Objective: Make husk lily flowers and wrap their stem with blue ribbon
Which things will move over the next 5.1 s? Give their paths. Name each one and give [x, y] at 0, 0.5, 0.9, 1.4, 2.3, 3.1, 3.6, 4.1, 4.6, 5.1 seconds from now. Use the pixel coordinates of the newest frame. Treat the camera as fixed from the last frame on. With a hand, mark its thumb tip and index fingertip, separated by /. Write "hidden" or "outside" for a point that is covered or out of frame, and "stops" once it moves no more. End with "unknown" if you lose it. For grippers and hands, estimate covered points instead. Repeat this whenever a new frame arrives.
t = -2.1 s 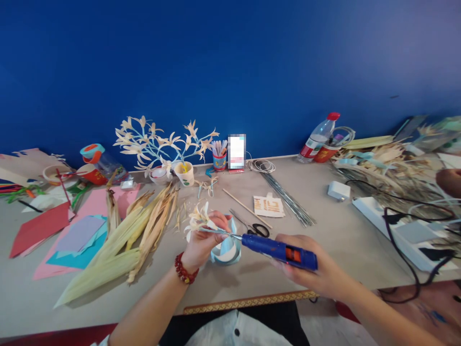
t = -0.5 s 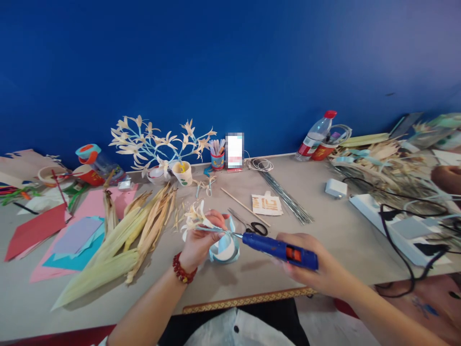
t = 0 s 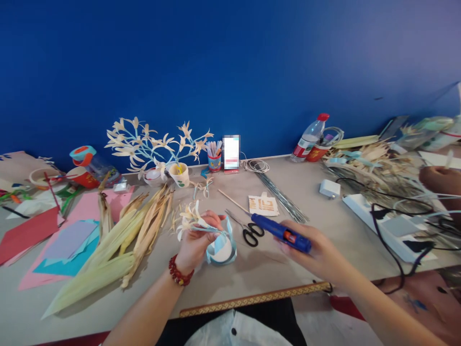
bunch of husk lilies on a wire stem: [192, 221] [191, 222] [192, 223] [194, 226] [198, 229] [195, 242] [196, 247] [195, 246] [183, 221] [162, 207]
light blue ribbon strip: [228, 229] [228, 228] [228, 230] [226, 240] [239, 248] [236, 251] [234, 258] [234, 256] [250, 247] [224, 230]
left hand: [219, 232]/[220, 231] [219, 233]/[219, 234] [220, 234]/[220, 231] [226, 238]/[223, 236] [226, 248]/[225, 244] [222, 254]/[220, 252] unknown
right hand: [279, 241]/[278, 236] [291, 232]/[284, 223] [272, 247]/[264, 240] [234, 249]/[228, 254] [237, 239]/[242, 236] [231, 238]/[237, 242] [222, 253]/[222, 251] [223, 249]/[221, 251] [269, 242]/[241, 245] [264, 247]/[245, 214]

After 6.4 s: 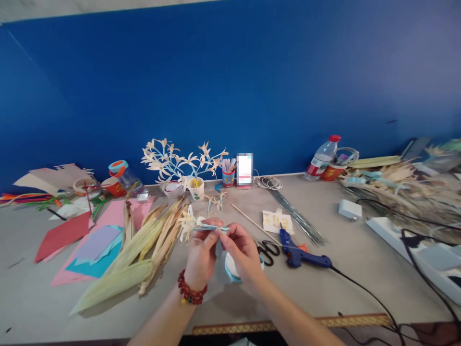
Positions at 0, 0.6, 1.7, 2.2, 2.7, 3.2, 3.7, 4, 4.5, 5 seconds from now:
bunch of husk lilies on a wire stem: [193, 225] [198, 224] [193, 223] [190, 221] [190, 225] [192, 228] [194, 228] [198, 224] [203, 220] [204, 224]
light blue ribbon strip: [223, 234] [225, 243] [226, 236] [221, 238] [219, 231] [225, 243] [230, 243] [233, 237] [237, 236] [235, 255]
left hand: [220, 230]/[218, 227] [223, 225]/[221, 225] [216, 222]/[217, 222] [212, 222]/[211, 220] [215, 224]/[214, 224] [219, 228]/[219, 228] [221, 228]/[221, 229] [222, 231]/[223, 230] [226, 232]/[225, 234] [221, 242]/[225, 243]
right hand: [222, 235]/[225, 240] [227, 230]/[230, 238] [228, 230]/[231, 231] [225, 236]/[222, 228] [225, 245]/[213, 237] [233, 244]/[225, 238] [237, 241]/[233, 242] [239, 231]/[238, 234] [236, 229]/[241, 233] [231, 242]/[233, 241]

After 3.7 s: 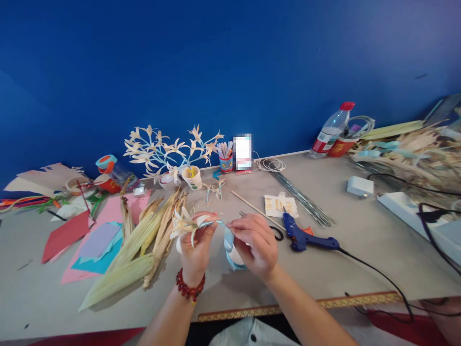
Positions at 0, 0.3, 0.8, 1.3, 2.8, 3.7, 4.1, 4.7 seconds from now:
bunch of husk lilies on a wire stem: [187, 225] [192, 219] [196, 215] [196, 220] [202, 200] [197, 207] stops
light blue ribbon strip: [228, 237] [231, 230] [235, 230] [233, 252] [233, 232] [236, 231] [234, 229] [233, 236]
left hand: [217, 222]/[218, 222] [220, 225]/[220, 223] [222, 226]/[222, 228] [217, 239]/[221, 239] unknown
right hand: [236, 235]/[231, 238] [238, 223]/[237, 227] [233, 222]/[240, 225] [228, 238]/[231, 235] [233, 226]/[237, 228] [230, 224]/[236, 225] [233, 222]/[238, 224] [234, 231]/[229, 229]

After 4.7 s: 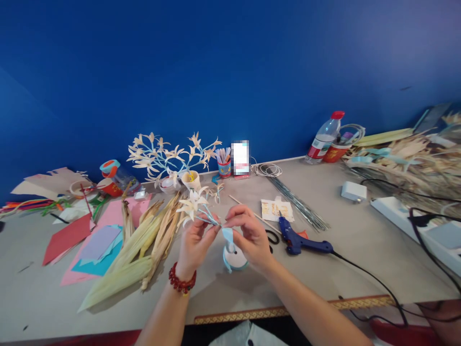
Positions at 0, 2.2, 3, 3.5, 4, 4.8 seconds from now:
bunch of husk lilies on a wire stem: [195, 207] hidden hidden hidden [175, 225] [187, 230]
white spool of light blue ribbon: [236, 255] [236, 255] [247, 262] [204, 269] stops
light blue ribbon strip: [228, 236] [129, 243] hidden hidden [232, 231] [228, 260]
right hand: [228, 231]/[224, 229] [248, 236]/[250, 240] [242, 266]/[233, 251] [212, 252]/[209, 232] [240, 227]/[228, 225] [231, 244]/[222, 243]

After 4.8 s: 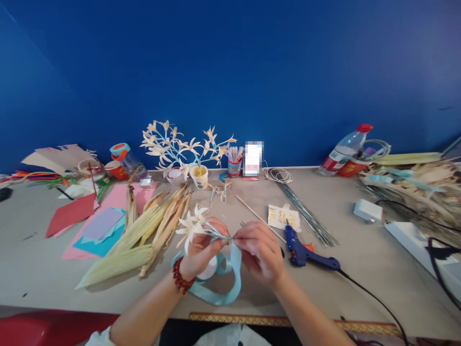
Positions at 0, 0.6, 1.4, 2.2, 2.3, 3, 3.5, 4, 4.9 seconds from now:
bunch of husk lilies on a wire stem: [196, 227] [200, 222] [196, 234] [200, 226] [200, 226] [200, 217] [194, 233] [199, 233] [199, 225]
right hand: [241, 248]/[232, 246] [237, 239]/[240, 241] [239, 245]/[238, 246] [240, 243]/[243, 247] [239, 244]/[240, 249] [238, 242]/[241, 246] [236, 247]/[237, 248] [237, 246]/[241, 250] [235, 243]/[234, 241]

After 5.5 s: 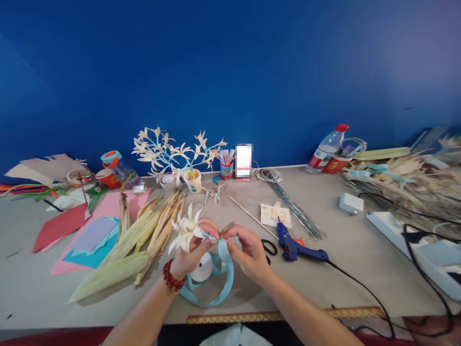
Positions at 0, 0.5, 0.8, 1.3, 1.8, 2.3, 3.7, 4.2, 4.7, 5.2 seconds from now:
bunch of husk lilies on a wire stem: [189, 231] [191, 235] [195, 238] [191, 222] [192, 224] [197, 217] [203, 209] [198, 206] [193, 206] [193, 206]
light blue ribbon strip: [227, 262] [222, 280] [222, 281] [219, 269] [222, 267] [224, 271] [227, 264] [225, 261] stops
single small husk lily: [214, 194] [214, 194] [211, 194] [218, 184] [228, 218] [236, 219] [229, 211] [216, 201] [210, 201] [206, 201]
left hand: [216, 238]/[216, 241] [217, 250]/[219, 251] [219, 254]/[221, 255] [217, 244]/[218, 245] [218, 243]/[219, 241] [222, 247]/[219, 241] [223, 240]/[219, 234] [220, 234]/[217, 232] [217, 233]/[213, 230] [217, 231]/[214, 228]

